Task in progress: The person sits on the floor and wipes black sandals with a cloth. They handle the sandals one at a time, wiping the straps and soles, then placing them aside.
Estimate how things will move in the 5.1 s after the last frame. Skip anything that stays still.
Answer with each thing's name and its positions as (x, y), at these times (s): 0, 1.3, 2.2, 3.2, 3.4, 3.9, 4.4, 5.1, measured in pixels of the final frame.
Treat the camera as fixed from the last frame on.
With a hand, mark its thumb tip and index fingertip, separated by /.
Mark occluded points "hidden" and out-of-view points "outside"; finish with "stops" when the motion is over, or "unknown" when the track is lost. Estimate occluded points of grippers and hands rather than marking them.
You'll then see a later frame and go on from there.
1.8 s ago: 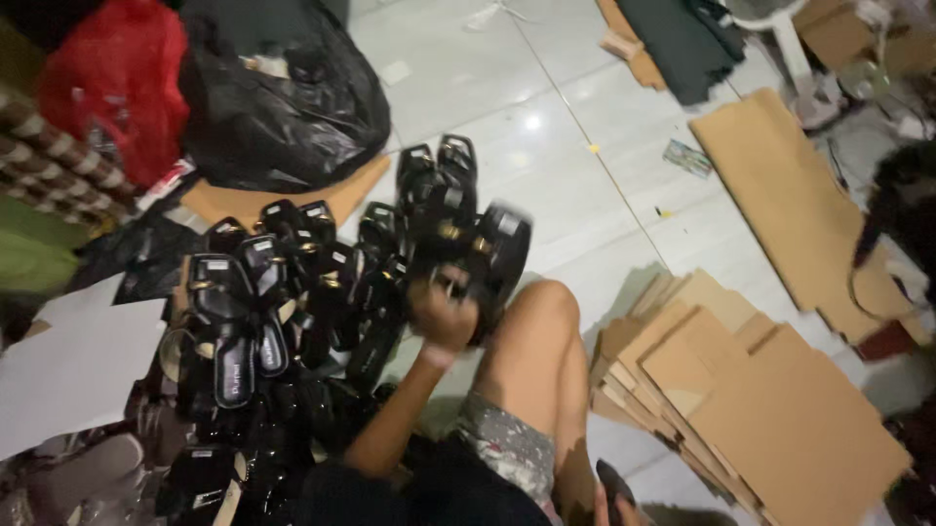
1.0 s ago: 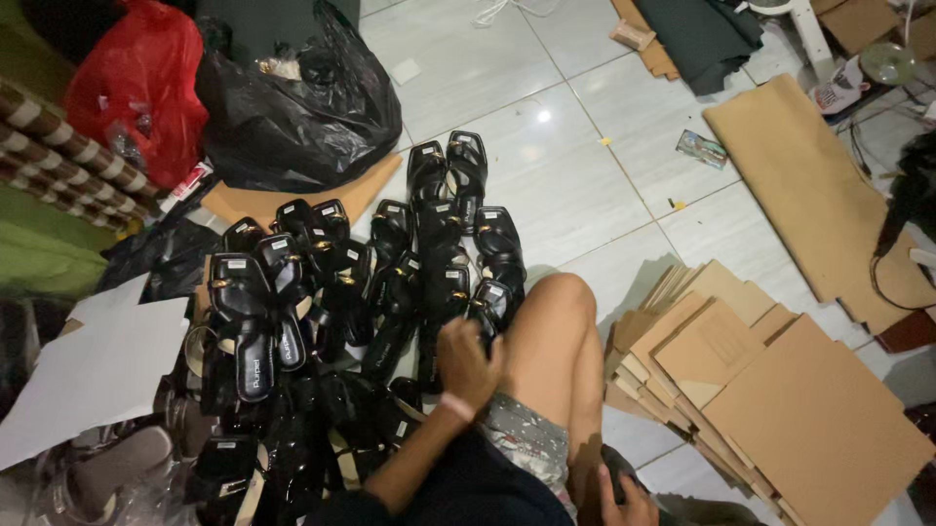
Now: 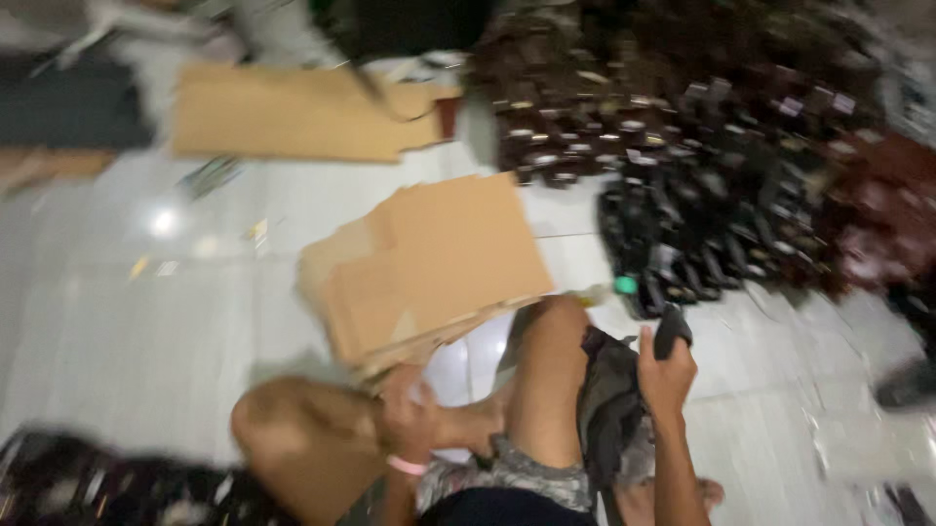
grey wiping cloth: (622, 402) (726, 471) (716, 438) (713, 374) (671, 419) (661, 442) (644, 421) (661, 435)
black sandal with gold buckle: hidden (683, 241) (506, 413) (501, 328) (499, 313) (471, 328) (510, 349) (537, 350)
black sandal with gold buckle: hidden hidden (510, 417) (553, 435) (556, 411) (595, 476) stops
left hand: (422, 380)/(414, 367) (701, 265)/(643, 244) (532, 477)/(502, 404) (520, 357)/(515, 323) (534, 351)/(505, 317) (487, 353)/(450, 300) (492, 388)/(486, 313) (513, 390)/(514, 321)
right hand: (643, 331)/(655, 344) (871, 505)/(886, 520) (770, 312)/(789, 326) (705, 330)/(721, 338) (610, 441)/(627, 416) (667, 525)/(628, 458) (631, 440)/(660, 443) (562, 433)/(567, 413)

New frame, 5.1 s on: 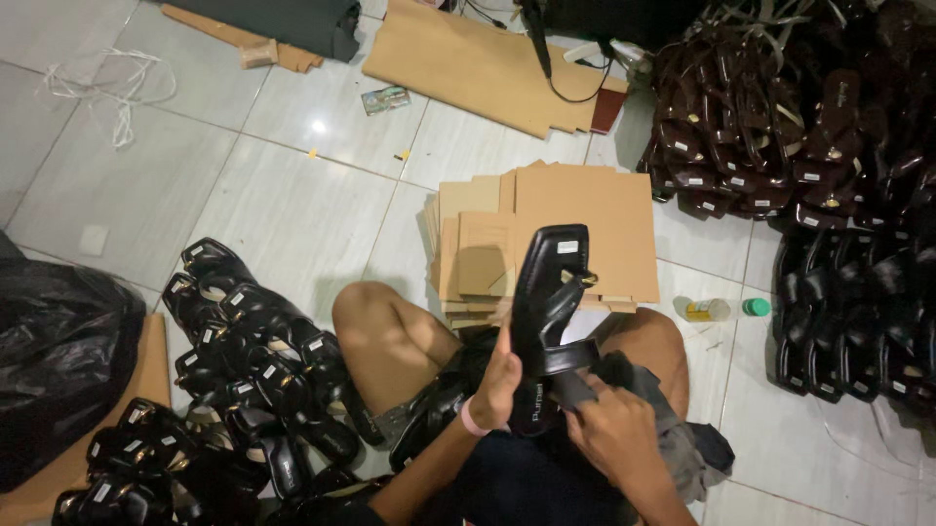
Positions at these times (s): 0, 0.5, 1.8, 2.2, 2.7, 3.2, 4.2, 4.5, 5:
grey wiping cloth: (658, 424) (659, 418) (639, 366) (643, 349) (662, 418) (649, 408) (643, 413) (653, 416) (647, 409)
black sandal with gold buckle: (548, 324) (534, 321) (571, 344) (555, 343) (555, 330) (540, 317) (512, 298) (524, 297) (525, 301)
left hand: (519, 353)/(535, 298) (499, 340)/(515, 297) (531, 429)/(542, 303) (499, 333)/(534, 286) (513, 355)/(526, 280) (476, 329)/(502, 266) (465, 340)/(462, 276) (485, 354)/(478, 285) (504, 350)/(480, 286)
right hand: (566, 406)/(574, 390) (555, 368)/(560, 364) (632, 398)/(632, 390) (632, 374)/(630, 359) (549, 391)/(569, 392) (567, 440)/(582, 426) (542, 435)/(557, 426) (537, 405)/(562, 406) (574, 419)/(586, 400)

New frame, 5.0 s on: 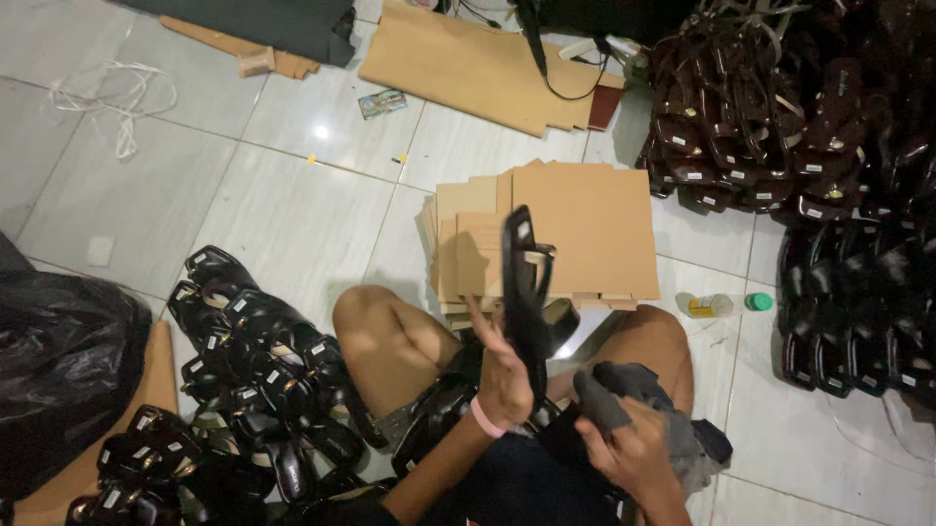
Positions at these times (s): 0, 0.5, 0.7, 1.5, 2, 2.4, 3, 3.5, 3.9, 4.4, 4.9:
grey wiping cloth: (651, 412) (621, 360) (612, 370) (644, 382) (680, 408) (684, 423) (672, 425) (633, 372) (608, 365) (626, 355) (667, 403)
black sandal with gold buckle: (525, 304) (568, 314) (580, 325) (569, 322) (549, 313) (552, 333) (561, 332) (563, 329) (563, 331) (559, 324) (563, 324)
left hand: (503, 353)/(480, 289) (545, 371)/(543, 302) (552, 373)/(556, 311) (575, 376)/(549, 294) (568, 358)/(526, 295) (529, 357)/(562, 337) (558, 380)/(538, 305) (564, 387)/(537, 304) (567, 387)/(539, 306) (578, 385)/(535, 300) (579, 403)/(533, 300)
right hand: (577, 422)/(589, 403) (594, 384)/(617, 381) (585, 398)/(607, 385) (606, 414)/(622, 389) (589, 387)/(617, 381) (582, 398)/(591, 373) (568, 400)/(585, 390) (570, 420)/(603, 390) (573, 398)/(608, 374) (570, 390)/(608, 375) (555, 427)/(589, 402)

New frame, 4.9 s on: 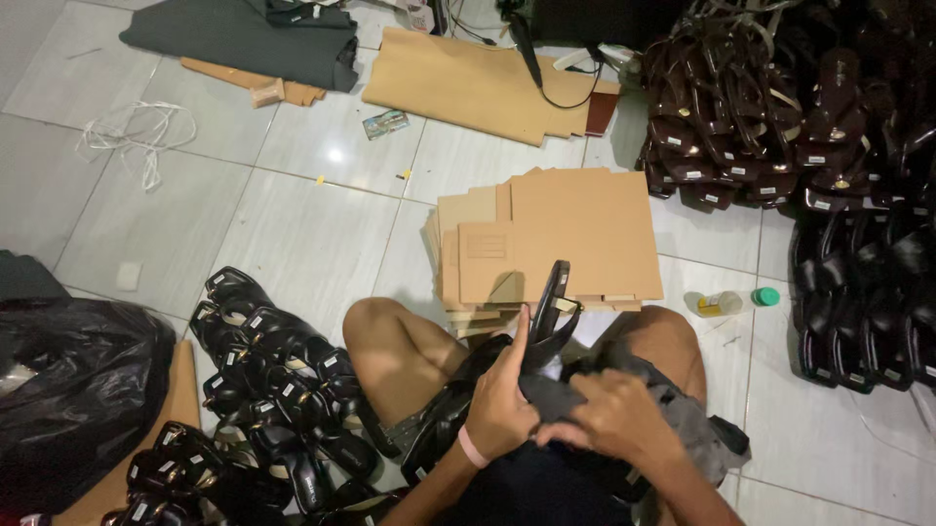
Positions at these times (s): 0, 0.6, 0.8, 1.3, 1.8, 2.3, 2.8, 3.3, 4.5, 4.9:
grey wiping cloth: (658, 402) (657, 396) (664, 421) (615, 422) (635, 426) (628, 386) (632, 373) (658, 421) (626, 382) (614, 379)
black sandal with gold buckle: (547, 329) (554, 345) (547, 351) (567, 362) (568, 364) (565, 362) (554, 361) (542, 343) (536, 369) (542, 400)
left hand: (566, 406)/(517, 307) (549, 400)/(542, 323) (538, 384)/(546, 340) (548, 409)/(560, 340) (540, 411)/(560, 345) (554, 403)/(559, 338) (521, 421)/(547, 333) (495, 319)/(552, 334) (511, 364)/(499, 312) (527, 385)/(523, 334)
right hand: (549, 432)/(582, 405) (579, 422)/(599, 404) (558, 432)/(581, 411) (571, 440)/(597, 417) (574, 442)/(608, 421) (600, 406)/(612, 380) (604, 379)/(607, 362) (555, 449)/(569, 416) (591, 380)/(600, 359) (587, 393)/(592, 364)

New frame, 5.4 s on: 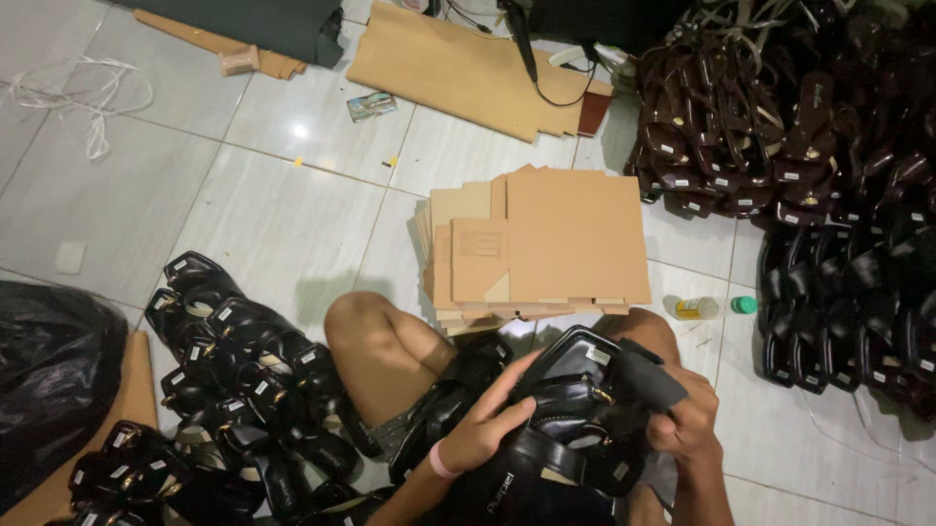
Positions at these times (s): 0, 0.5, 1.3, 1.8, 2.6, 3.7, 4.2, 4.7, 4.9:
grey wiping cloth: (643, 383) (604, 378) (645, 372) (671, 409) (675, 407) (690, 398) (671, 403) (680, 407) (632, 415)
black sandal with gold buckle: (553, 416) (567, 408) (578, 391) (396, 360) (408, 342) stops
black sandal with gold buckle: (614, 462) (614, 462) (614, 462) (614, 462) (580, 414) (560, 363) (522, 361) (552, 361) (564, 364)
small bottle of yellow liquid: (695, 308) (695, 308) (695, 308) (695, 308) (695, 308) (781, 345) (696, 314) stops
left hand: (534, 405)/(546, 353) (562, 439)/(557, 359) (541, 420)/(564, 378) (389, 334)/(375, 313) (544, 455)/(552, 398) (541, 429)/(539, 357) (532, 402)/(519, 326) (560, 405)/(539, 323) (571, 409)/(556, 333)
right hand: (652, 419)/(646, 375) (598, 417)/(629, 391) (620, 375)/(631, 360) (762, 342)/(767, 346) (702, 318)/(730, 317) (828, 366)/(791, 369) (707, 307)/(723, 318) (689, 388)/(696, 388) (592, 444)/(616, 410)

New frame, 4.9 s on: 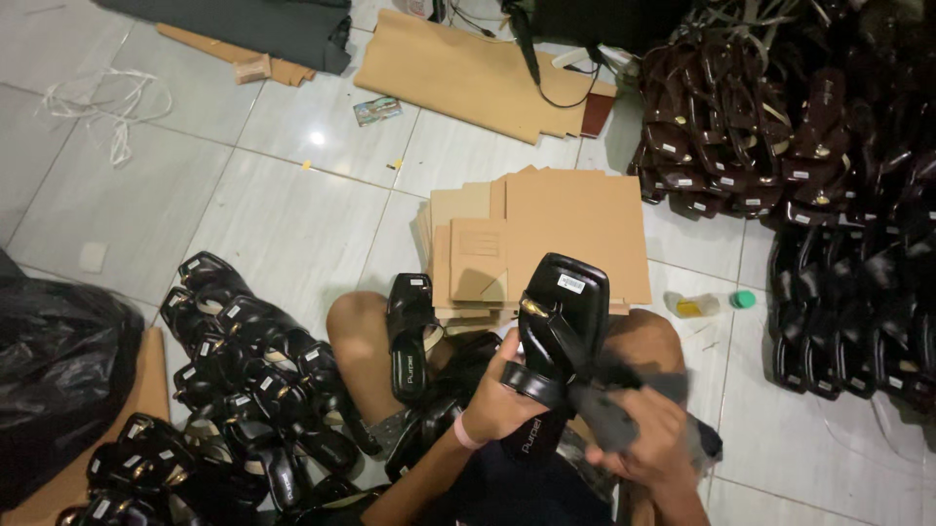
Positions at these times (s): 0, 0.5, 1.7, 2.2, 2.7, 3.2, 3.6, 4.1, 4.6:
grey wiping cloth: (629, 406) (612, 401) (608, 397) (615, 375) (649, 408) (637, 409) (619, 383) (637, 404) (636, 413)
black sandal with gold buckle: (553, 354) (552, 356) (556, 357) (567, 368) (543, 356) (536, 328) (537, 337) (497, 337) (486, 326)
left hand: (565, 400)/(549, 324) (560, 403)/(548, 326) (558, 412)/(558, 336) (557, 420)/(555, 341) (561, 424)/(555, 334) (566, 419)/(521, 317) (549, 408)/(532, 317) (463, 354)/(551, 324) (446, 331)/(531, 312)
right hand: (588, 435)/(614, 401) (568, 427)/(601, 399) (577, 424)/(603, 397) (586, 401)/(610, 379) (585, 417)/(599, 396) (558, 429)/(580, 421) (587, 406)/(614, 379) (567, 419)/(577, 396) (547, 453)/(568, 441)

